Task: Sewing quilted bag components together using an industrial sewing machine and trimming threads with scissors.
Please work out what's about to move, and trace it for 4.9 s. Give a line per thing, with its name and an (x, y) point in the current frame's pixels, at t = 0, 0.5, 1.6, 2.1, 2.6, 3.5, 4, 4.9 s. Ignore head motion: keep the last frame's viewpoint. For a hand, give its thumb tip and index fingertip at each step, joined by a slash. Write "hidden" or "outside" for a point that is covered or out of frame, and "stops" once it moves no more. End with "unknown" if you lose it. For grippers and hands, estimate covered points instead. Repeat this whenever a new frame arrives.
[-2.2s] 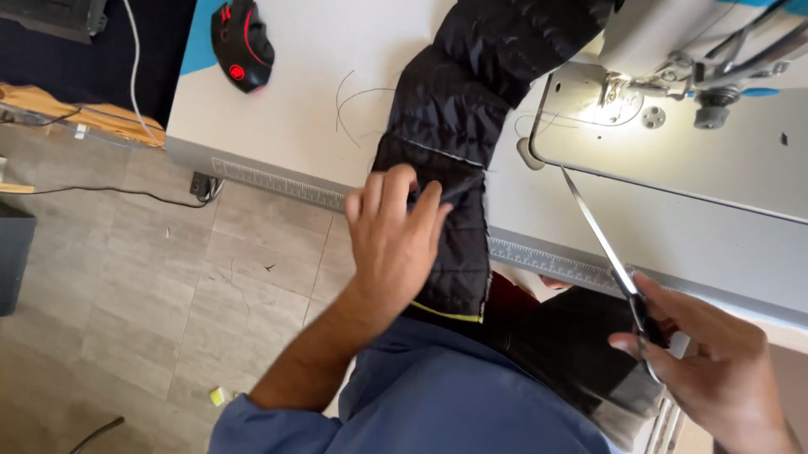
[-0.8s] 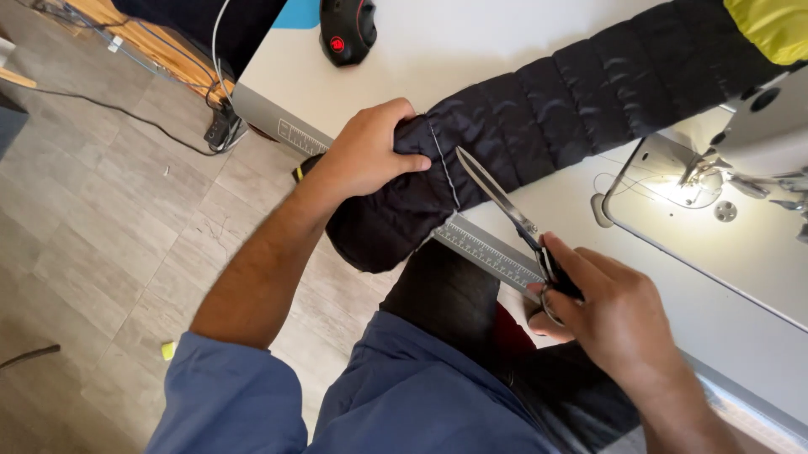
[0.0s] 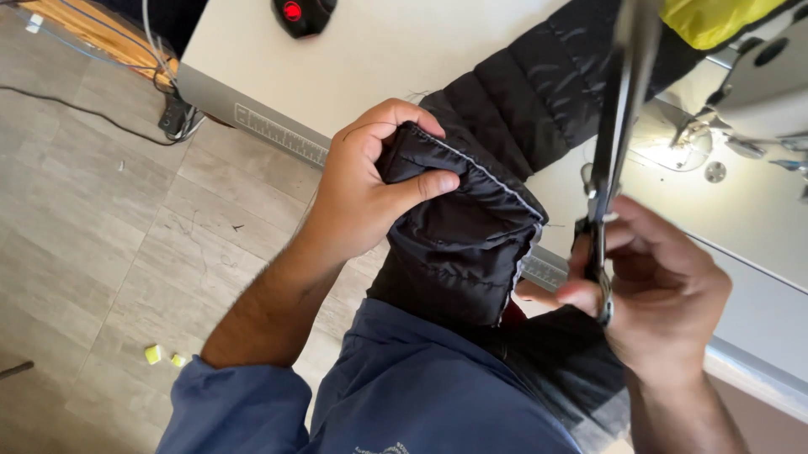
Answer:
black quilted fabric piece with yellow trim: (492, 145) (492, 163) (539, 176) (571, 180) (565, 195) (542, 195) (555, 205) (548, 214)
large black-handled scissors: (601, 189) (589, 161) (695, 306) (650, 310) (655, 312) (699, 362) (691, 356) (698, 373)
left hand: (456, 177)/(441, 140) (473, 213)/(454, 163) (503, 223)/(467, 151) (522, 252)/(503, 189) (523, 258)/(499, 194) (500, 319)/(467, 335) (521, 358)/(542, 360) (515, 373)/(557, 360)
right hand: (568, 301)/(611, 196) (546, 233)/(602, 166) (639, 370)/(699, 274) (655, 315)/(683, 288) (667, 314)/(693, 290) (688, 346)/(735, 322) (695, 328)/(748, 313) (719, 335)/(764, 336)

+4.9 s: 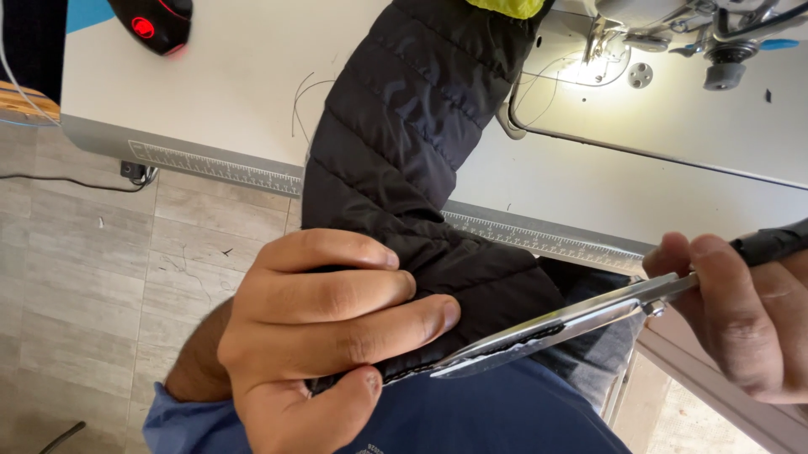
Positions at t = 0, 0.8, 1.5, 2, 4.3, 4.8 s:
black quilted fabric piece with yellow trim: (385, 177) (391, 156) (386, 152) (378, 154) (370, 154) (375, 147)
large black-handled scissors: (650, 296) (640, 269) (657, 277) (671, 276) (626, 266) (647, 263)
left hand: (369, 367)/(435, 336) (401, 244)/(338, 311) (429, 253)/(382, 293) (409, 279)/(414, 268) (509, 296)/(206, 181) (492, 292)/(173, 161)
right hand: (666, 250)/(709, 241) (646, 251)/(673, 214) (658, 288)/(675, 226) (666, 282)/(689, 248) (630, 253)/(660, 230) (645, 280)/(666, 246)

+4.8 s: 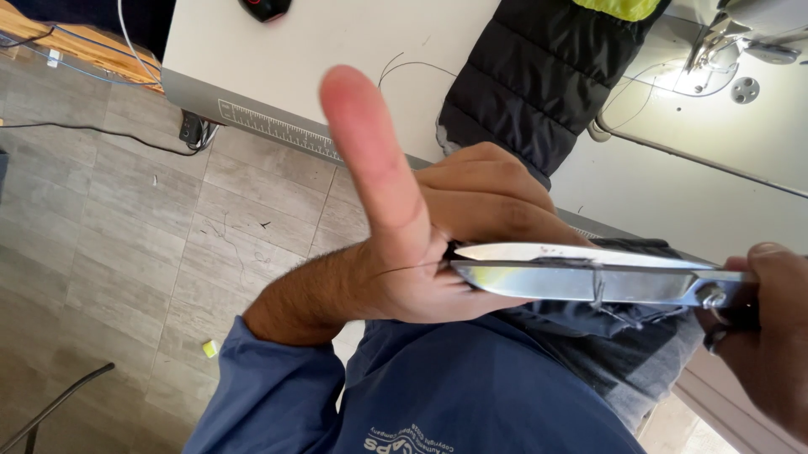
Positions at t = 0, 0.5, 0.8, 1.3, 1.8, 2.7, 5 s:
black quilted fabric piece with yellow trim: (511, 129) (529, 112) (540, 122) (551, 126) (551, 141) (551, 140) (472, 88)
large black-handled scissors: (710, 293) (761, 303) outside (664, 281) (663, 286) (703, 293) outside
left hand: (585, 287)/(338, 118) (548, 257)/(328, 87) (551, 205)/(461, 7) (547, 243)/(507, 65) (550, 264)/(508, 85) (543, 255)/(506, 88) (438, 123)/(420, 68)

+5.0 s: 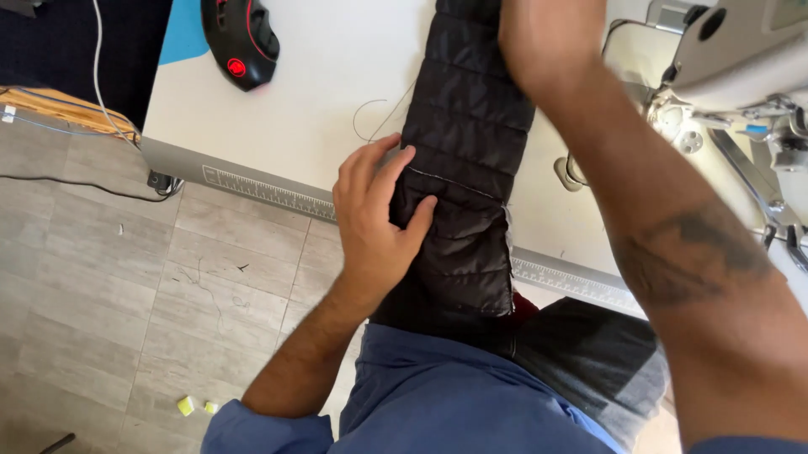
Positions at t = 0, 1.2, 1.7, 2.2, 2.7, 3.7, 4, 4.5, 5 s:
black quilted fabric piece with yellow trim: (461, 158) (483, 174) (477, 175) (476, 170) (476, 161) (524, 158) (558, 146) (581, 147) (615, 102)
large black-handled scissors: (775, 208) (775, 213) (749, 266) (733, 297) (557, 212) outside outside outside outside
left hand: (432, 191)/(414, 146) (415, 170)/(422, 170) (410, 154)/(412, 165) (426, 148)/(422, 159) (407, 139)/(414, 154) (463, 148)/(477, 110) (500, 142)/(487, 99) (535, 119)/(495, 109) (637, 185)/(675, 156)
right hand: (478, 48)/(477, 28) (759, 244)/(786, 223) unknown

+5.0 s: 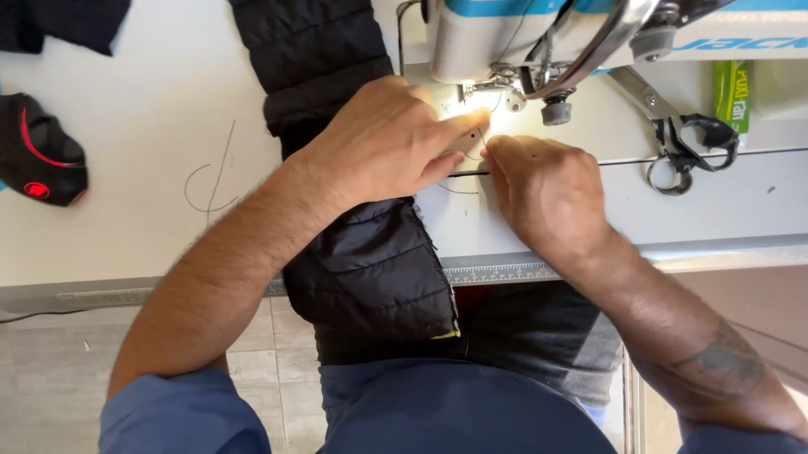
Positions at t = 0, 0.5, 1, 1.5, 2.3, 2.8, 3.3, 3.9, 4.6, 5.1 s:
black quilted fabric piece with yellow trim: (335, 126) (335, 126) (335, 126) (335, 126) (350, 175) (360, 181) (401, 193) (416, 177) (419, 162) (450, 148)
left hand: (458, 158)/(478, 119) (463, 153)/(468, 107) (447, 145)/(434, 156) (405, 122)/(400, 140) (391, 222)/(374, 114) (378, 193)/(375, 134) (407, 201)/(407, 147) (425, 173)/(409, 162) (434, 168)/(424, 142) (461, 126)/(432, 102)
right hand: (491, 153)/(515, 181) (510, 106)/(537, 118) (584, 79)/(580, 98) (530, 109)/(555, 118) (431, 278)/(419, 249) (411, 305)/(407, 295) (456, 316)/(452, 286) (457, 205)/(448, 195) (464, 193)/(455, 180) (494, 150)/(478, 129)

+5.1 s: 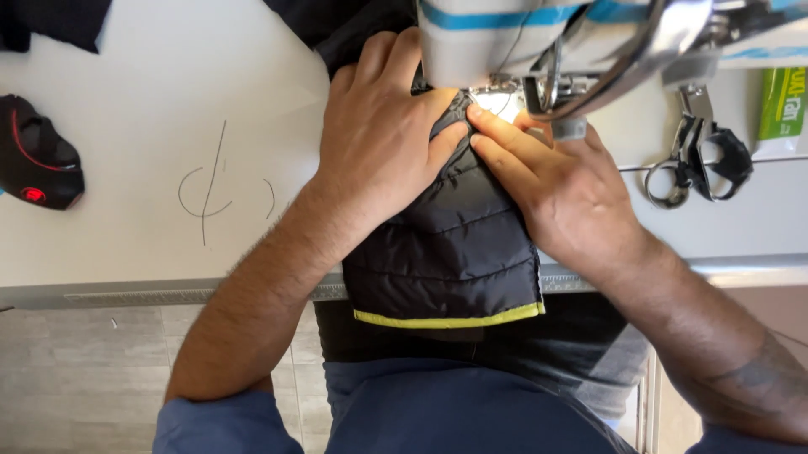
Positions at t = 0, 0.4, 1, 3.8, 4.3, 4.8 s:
black quilted fabric piece with yellow trim: (448, 164) (447, 179) (439, 169) (400, 164) (403, 162) (414, 154)
left hand: (467, 131)/(434, 106) (470, 103)/(444, 83) (462, 105)/(473, 81) (457, 112)/(424, 92) (460, 110)/(438, 93) (470, 111)/(448, 69)
right hand: (501, 161)/(484, 136) (523, 161)/(485, 126) (510, 171)/(481, 142) unknown

